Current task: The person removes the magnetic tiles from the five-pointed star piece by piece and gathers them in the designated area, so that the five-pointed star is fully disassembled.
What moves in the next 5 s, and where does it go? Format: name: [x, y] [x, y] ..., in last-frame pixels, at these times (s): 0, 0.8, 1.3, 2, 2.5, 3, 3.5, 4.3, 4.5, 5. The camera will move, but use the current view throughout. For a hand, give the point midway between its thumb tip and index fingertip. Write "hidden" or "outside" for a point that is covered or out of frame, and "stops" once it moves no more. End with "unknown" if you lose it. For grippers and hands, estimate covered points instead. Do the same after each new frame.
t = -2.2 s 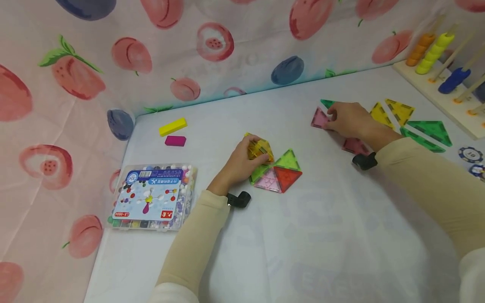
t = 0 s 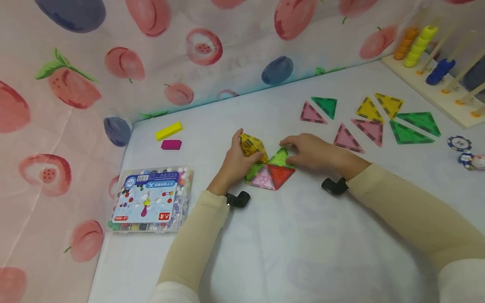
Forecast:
yellow triangular magnetic tile: [255, 148] [262, 148] [269, 157] [292, 144] [313, 138] stops
yellow triangular magnetic tile: [247, 144] [255, 147] [261, 153] [262, 153] [263, 154] [262, 154] [263, 158] [261, 159] [265, 151] [293, 141]
light green triangular magnetic tile: [281, 158] [284, 174] [283, 185] stops
red triangular magnetic tile: [280, 175] [273, 186] [268, 195] stops
light pink triangular magnetic tile: [263, 179] [257, 183] [254, 187] stops
left hand: [253, 140] [258, 146] [265, 152] [267, 155] [267, 155] [264, 155] [254, 163] stops
right hand: [284, 154] [280, 153] [278, 157] [300, 142] [317, 134] [299, 141] [271, 155] [266, 156] [269, 149] [294, 134]

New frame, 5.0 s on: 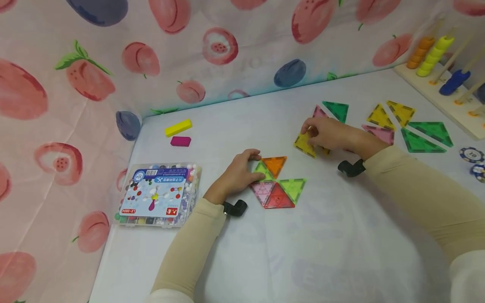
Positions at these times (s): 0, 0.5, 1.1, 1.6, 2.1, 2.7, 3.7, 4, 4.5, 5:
light green triangular magnetic tile: [293, 188] [293, 188] [293, 187] [310, 188] [345, 178] hidden hidden [349, 176] stops
orange triangular magnetic tile: [274, 165] [274, 165] [274, 165] [274, 165] [274, 165] [272, 171] [304, 170] [307, 168] stops
red triangular magnetic tile: [278, 199] [278, 199] [278, 199] [278, 199] [278, 199] [266, 203] [273, 194] [280, 197] [281, 193] [293, 189]
light pink triangular magnetic tile: [263, 191] [263, 191] [263, 191] [263, 191] [263, 191] [254, 191] [258, 186] [264, 193] [266, 190] [278, 186]
light green triangular magnetic tile: [263, 171] [263, 171] [263, 171] [263, 171] [263, 171] [259, 179] [257, 172] [258, 178] [255, 175] [247, 163]
left hand: [263, 163] [263, 163] [276, 183] [277, 185] [277, 186] [263, 187] [264, 181] [259, 182] [259, 181] [266, 179]
right hand: [305, 137] [310, 143] [301, 184] [311, 185] [348, 170] [290, 177] [313, 178] [299, 192] [293, 204] [300, 201]

